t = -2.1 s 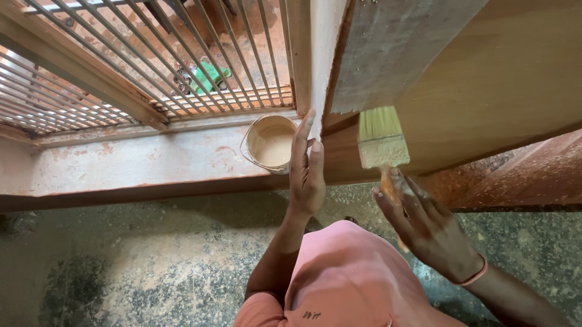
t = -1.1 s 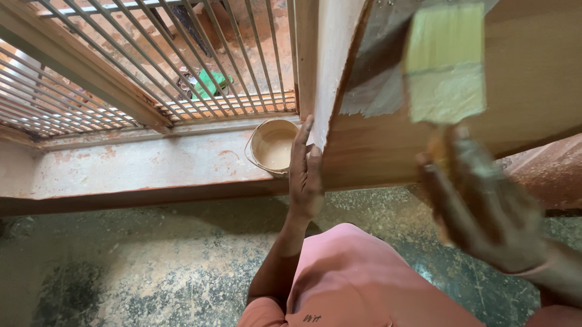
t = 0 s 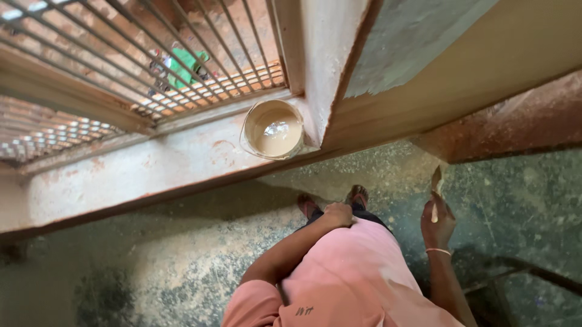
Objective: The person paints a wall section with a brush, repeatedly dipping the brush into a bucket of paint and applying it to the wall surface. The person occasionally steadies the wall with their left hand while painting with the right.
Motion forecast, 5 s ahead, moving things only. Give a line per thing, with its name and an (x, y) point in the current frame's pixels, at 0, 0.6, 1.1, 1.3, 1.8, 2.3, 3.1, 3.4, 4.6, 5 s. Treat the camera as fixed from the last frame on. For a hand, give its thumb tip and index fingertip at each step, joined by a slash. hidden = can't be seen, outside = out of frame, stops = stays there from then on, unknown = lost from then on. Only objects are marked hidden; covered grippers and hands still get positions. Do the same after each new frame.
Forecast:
wide paintbrush with wooden handle: (436, 191) (449, 215) (391, 172) (378, 175) (356, 175) (306, 140) (302, 137) (308, 143) (352, 154) (392, 152)
left hand: (355, 221)/(348, 213) (353, 208)/(352, 198) (362, 203)/(352, 199) (347, 197)/(338, 201) (317, 193)/(323, 203) (284, 164)/(282, 166) (277, 143)/(261, 136) (275, 142)/(260, 135) (300, 153)/(281, 148) (319, 165)/(299, 162)
right hand: (431, 192)/(434, 182) (441, 206)/(444, 198) (396, 180)/(390, 173) (386, 182)/(379, 176) (368, 186)/(359, 179) (314, 148)/(307, 142) (323, 149)/(303, 145) (332, 161)/(312, 156) (370, 180)/(362, 173) (412, 181)/(409, 177)

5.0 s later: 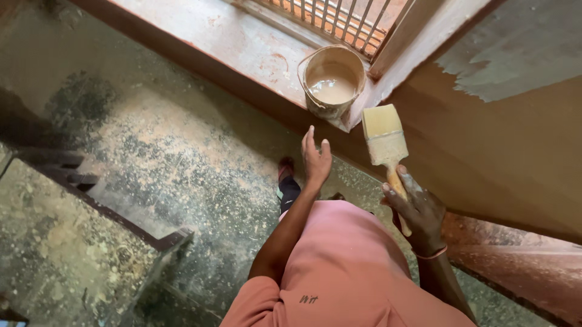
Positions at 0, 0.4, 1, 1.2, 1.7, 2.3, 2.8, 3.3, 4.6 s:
wide paintbrush with wooden handle: (389, 158) (435, 181) outside outside outside outside outside outside outside
left hand: (325, 141)/(312, 126) (325, 137)/(311, 120) (377, 130)/(375, 104) (376, 132)/(377, 106) (375, 132)/(373, 108) (375, 134)/(374, 111) (399, 132)/(393, 89) (403, 134)/(399, 88) (376, 130)/(368, 94)
right hand: (386, 194)/(386, 186) (424, 215)/(430, 211) outside outside (537, 188)/(558, 179) outside (559, 192)/outside (533, 174)/(569, 147) (532, 152)/(553, 116)

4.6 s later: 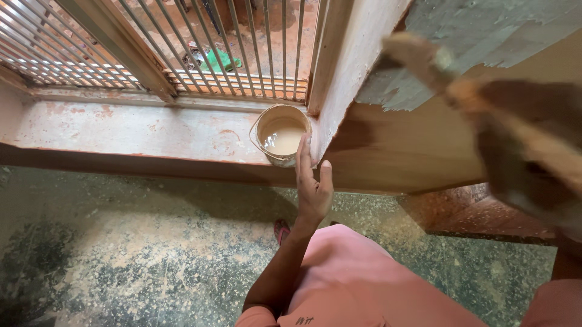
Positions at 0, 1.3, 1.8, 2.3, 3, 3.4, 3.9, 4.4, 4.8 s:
wide paintbrush with wooden handle: (455, 84) hidden (415, 208) (420, 238) (462, 254) (440, 272) (455, 248) (538, 285) (459, 264)
left hand: (324, 162)/(306, 135) (327, 164)/(312, 137) (318, 173)/(304, 149) (336, 164)/(323, 137) (345, 158)/(331, 127) (335, 151)/(324, 126) (337, 135)/(332, 129) (329, 133)/(330, 132) (330, 134)/(331, 133)
right hand: (435, 147)/(432, 120) (444, 166)/(434, 142) (417, 213)/(415, 203) (438, 244)/(427, 240) (447, 273)/(454, 281) (436, 279)/(438, 285) (448, 259)/(449, 265) (521, 288)/(521, 281) (449, 270)/(446, 277)

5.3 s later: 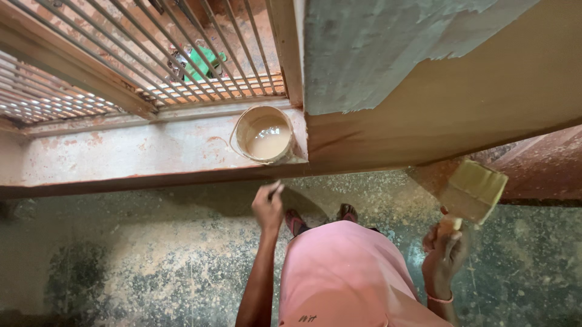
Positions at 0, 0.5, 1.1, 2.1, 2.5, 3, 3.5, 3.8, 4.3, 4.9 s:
wide paintbrush with wooden handle: (462, 209) (435, 157) (417, 134) (401, 153) (476, 133) (378, 165) (374, 160) (355, 175) (345, 162) (340, 157)
left hand: (276, 190)/(278, 183) (269, 205)/(259, 200) (334, 158)/(299, 129) (334, 153)/(299, 123) (334, 154)/(296, 123) (329, 159)/(302, 126) (324, 160)/(304, 128) (315, 159)/(299, 126) (299, 162)/(287, 134) (285, 159)/(282, 136)
right hand: (459, 233)/(442, 214) (419, 198)/(411, 177) (419, 151)/(408, 153) (416, 176)/(399, 167) (481, 190)/(457, 164) (388, 183)/(385, 176) (378, 186)/(375, 179) (358, 193)/(356, 188) (345, 187)/(342, 179) (343, 188)/(344, 176)

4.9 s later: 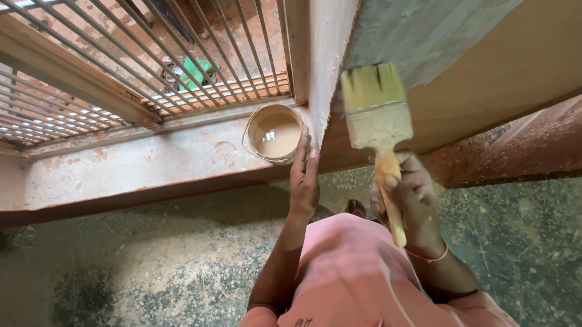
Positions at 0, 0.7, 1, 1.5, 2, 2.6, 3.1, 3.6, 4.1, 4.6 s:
wide paintbrush with wooden handle: (382, 144) (363, 156) (393, 132) (379, 163) (450, 119) (413, 149) (419, 145) (434, 141) (413, 159) (460, 134)
left hand: (313, 152)/(306, 129) (313, 151)/(308, 127) (316, 152)/(311, 127) (325, 151)/(320, 126) (336, 152)/(327, 126) (338, 149)/(329, 124) (340, 149)/(332, 122) (345, 152)/(329, 122) (342, 154)/(324, 123) (348, 154)/(329, 123)
right hand: (388, 175)/(387, 163) (368, 175)/(365, 171) (397, 169)/(396, 160) (383, 178)/(379, 174) (458, 150)/(447, 141) (422, 167)/(415, 162) (427, 165)/(421, 160) (442, 167)/(435, 161) (420, 175)/(414, 173) (461, 165)/(455, 153)

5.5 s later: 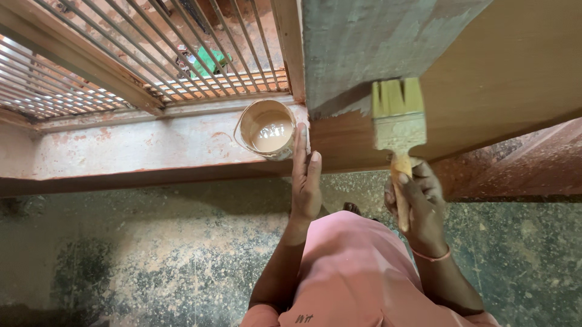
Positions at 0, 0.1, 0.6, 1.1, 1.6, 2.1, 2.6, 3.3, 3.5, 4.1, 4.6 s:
wide paintbrush with wooden handle: (400, 147) (387, 153) (363, 155) (349, 170) (339, 161) (333, 160) (326, 173) (337, 171) (336, 168) (337, 176) (343, 163)
left hand: (315, 155)/(303, 126) (314, 155)/(302, 127) (308, 156)/(296, 126) (300, 156)/(293, 128) (293, 160)/(288, 127) (285, 160)/(287, 129) (288, 156)/(288, 127) (297, 154)/(295, 127) (298, 157)/(294, 130) (292, 153)/(290, 125) (291, 150)/(293, 124)
right hand: (403, 177)/(396, 167) (391, 175)/(386, 169) (365, 174)/(361, 172) (350, 183)/(344, 180) (341, 176)/(336, 170) (335, 182)/(330, 172) (328, 186)/(322, 186) (341, 182)/(335, 183) (340, 183)/(334, 181) (340, 184)/(336, 186) (344, 185)/(341, 176)

